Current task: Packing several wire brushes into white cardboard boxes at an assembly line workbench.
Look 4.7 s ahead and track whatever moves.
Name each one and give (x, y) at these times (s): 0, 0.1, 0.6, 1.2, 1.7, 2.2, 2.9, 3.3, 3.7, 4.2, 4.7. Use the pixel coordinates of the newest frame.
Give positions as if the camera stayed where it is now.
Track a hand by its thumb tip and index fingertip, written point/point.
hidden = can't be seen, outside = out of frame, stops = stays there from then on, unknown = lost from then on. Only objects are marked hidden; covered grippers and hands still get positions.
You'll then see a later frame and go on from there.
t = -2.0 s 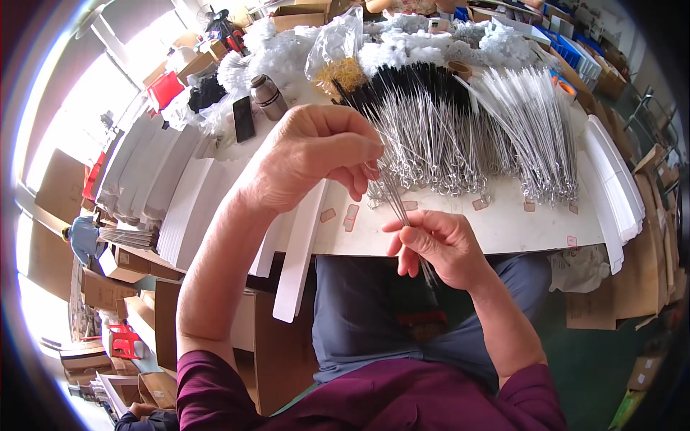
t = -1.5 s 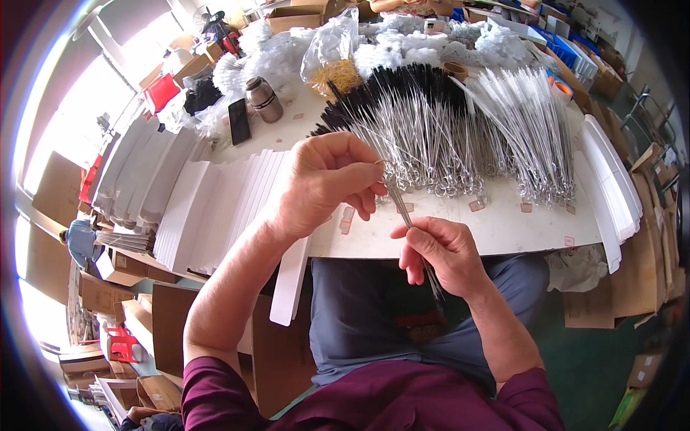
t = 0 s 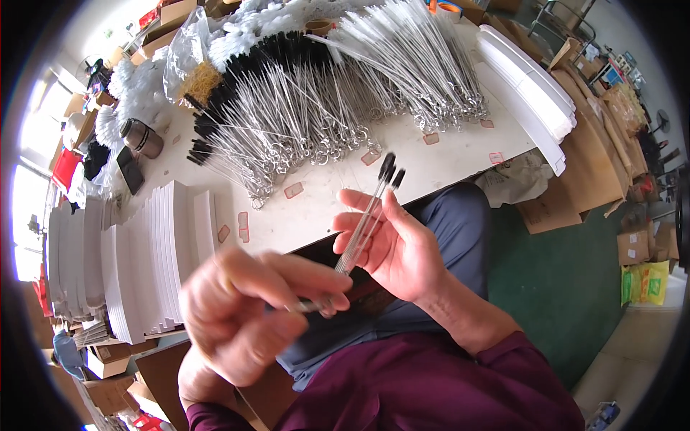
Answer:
bunch of black-bristled wire brushes: (363, 230) (377, 225) (438, 150) (470, 135) (476, 136) (476, 134) (447, 86) (454, 75) (380, 158) (350, 204) (349, 206)
bunch of white-bristled wire brushes: hidden hidden hidden hidden hidden (448, 68) (426, 10) (360, 84) (364, 152) (341, 205) (352, 213)
left hand: (298, 315)/(282, 299) (339, 337)/(323, 327) (383, 282)/(398, 268) (413, 134)/(404, 137) (454, 119)/(447, 115) (449, 68)/(445, 66) outside outside (301, 50)/(312, 63) (281, 123)/(284, 126) (277, 158)/(277, 152)
right hand: (395, 190)/(343, 196) (403, 180)/(357, 183) (445, 134)/(418, 140) (466, 131)/(450, 134) (468, 137)/(453, 140) (470, 134)/(453, 139) (446, 73)/(433, 77) (448, 69)/(433, 76) (375, 142)/(354, 169) (357, 204)/(340, 228) (357, 215)/(343, 240)

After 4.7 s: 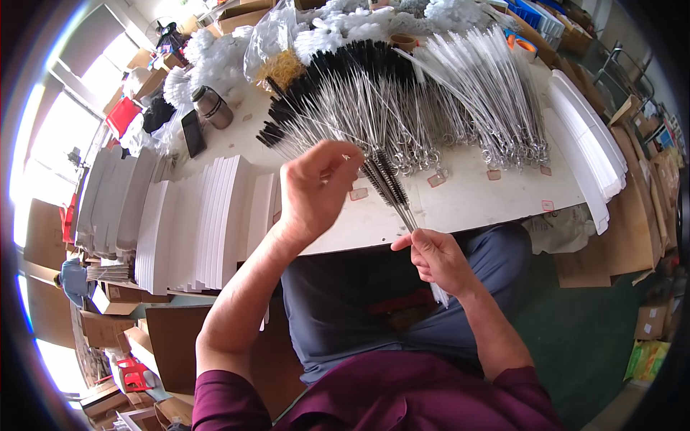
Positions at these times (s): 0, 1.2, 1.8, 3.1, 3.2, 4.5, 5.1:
bunch of black-bristled wire brushes: (409, 221) (381, 251) (344, 273) hidden hidden (383, 270) (383, 274)
bunch of white-bristled wire brushes: (410, 228) (380, 254) (345, 276) hidden hidden (379, 265) (378, 270)
long white cardboard box: (259, 221) (231, 242) (201, 225) (296, 292) (298, 303) (325, 298) (324, 301)
left hand: (356, 161)/(357, 156) (256, 255)/(262, 247) (224, 213)/(229, 197) (356, 309)/(357, 267) (355, 309)/(357, 274) (362, 299)/(348, 278) (359, 303)/(347, 277)
right hand: (414, 231)/(395, 252) (391, 251)/(390, 283) (372, 284)/(375, 307) (371, 284)/(386, 282) (369, 291)/(383, 285) (390, 249)/(384, 247) (385, 253)/(387, 264)

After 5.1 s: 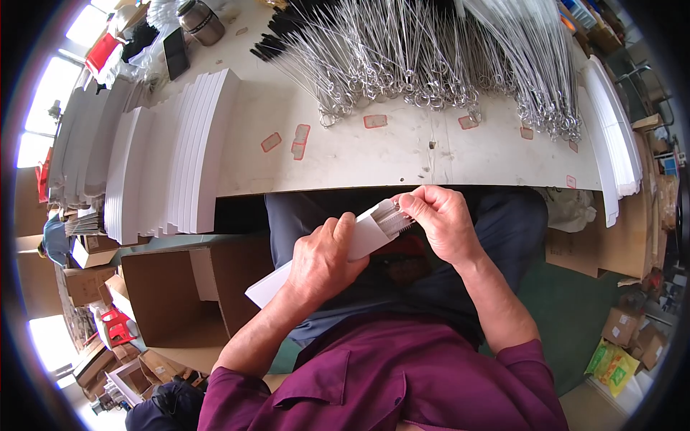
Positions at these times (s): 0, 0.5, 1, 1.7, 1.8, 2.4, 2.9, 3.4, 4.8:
long white cardboard box: (327, 252) (327, 256) (327, 258) (338, 254) (339, 254) (367, 231) (365, 233) (371, 239) (365, 238)
left hand: (361, 251)/(351, 219) (363, 254)/(354, 224) (362, 255)/(355, 225) (372, 256)/(367, 214) (377, 253)/(372, 208) (379, 249)/(371, 204) (379, 248)/(365, 206) (384, 250)/(369, 215) (376, 248)/(364, 214)
right hand: (402, 196)/(400, 209) (397, 201)/(394, 214) (397, 213)/(393, 216) (388, 226)/(382, 215) (387, 225)/(381, 217) (398, 225)/(389, 214) (388, 226)/(381, 220) (384, 225)/(385, 225) (368, 241)/(369, 213)

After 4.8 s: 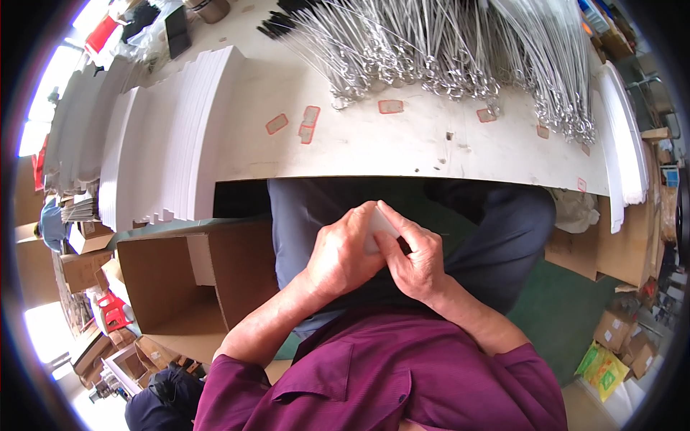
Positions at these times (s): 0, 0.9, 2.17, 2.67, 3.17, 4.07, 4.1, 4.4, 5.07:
long white cardboard box: (376, 231) (157, 132) hidden hidden hidden hidden hidden hidden hidden
flat white cardboard box blank: (609, 158) (609, 158) (618, 151) (613, 156) (613, 164) (523, 129) (513, 135) (447, 157) (401, 159)
left hand: (386, 240)/(376, 205) (154, 169)/(149, 165) (302, 122)/(302, 111) (295, 121)/(295, 111) (295, 121)/(295, 110) (359, 176)/(363, 148) (386, 185)/(393, 150) (432, 181)/(452, 122) (405, 177)/(427, 130)
right hand: (380, 234)/(382, 205) (418, 149)/(414, 145) (605, 191)/(619, 188) (603, 205)/(619, 197) (595, 207)/(611, 202) (525, 192)/(550, 151) (515, 192)/(538, 148) (475, 190)/(488, 141) (463, 188)/(481, 157)

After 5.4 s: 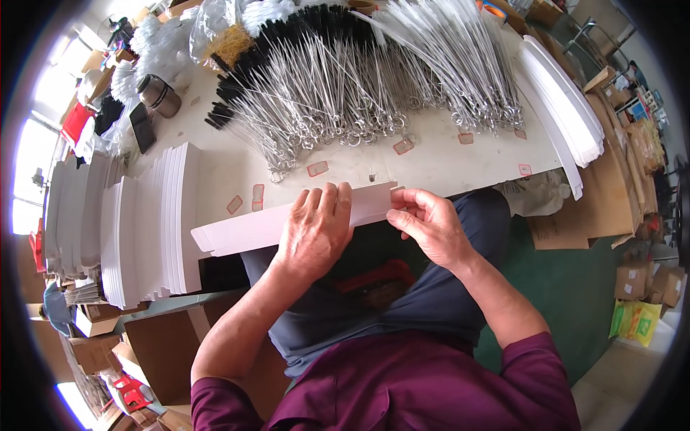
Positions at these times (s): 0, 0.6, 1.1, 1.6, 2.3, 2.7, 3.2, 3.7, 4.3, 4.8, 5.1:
flat white cardboard box blank: (302, 220) (314, 219) (314, 222) (309, 224) (327, 215) (324, 215) (327, 194) (333, 197) (344, 200) (346, 210) (317, 270)
left hand: (342, 221)/(344, 185) (351, 228)/(353, 188) (357, 229)/(357, 189) (335, 233)/(327, 192) (332, 236)/(324, 192) (336, 236)/(328, 192) (327, 215)/(315, 178) (331, 217)/(313, 182) (316, 235)/(291, 192) (285, 244)/(269, 209) (345, 280)/(332, 242)
right hand: (389, 214)/(391, 198) (400, 201)/(386, 213) (382, 227)/(371, 182) (381, 223)/(380, 169) (384, 226)/(377, 182) (374, 223)/(364, 180) (381, 201)/(368, 168) (381, 203)/(366, 174) (395, 212)/(396, 160) (411, 208)/(417, 167) (398, 236)/(377, 219)

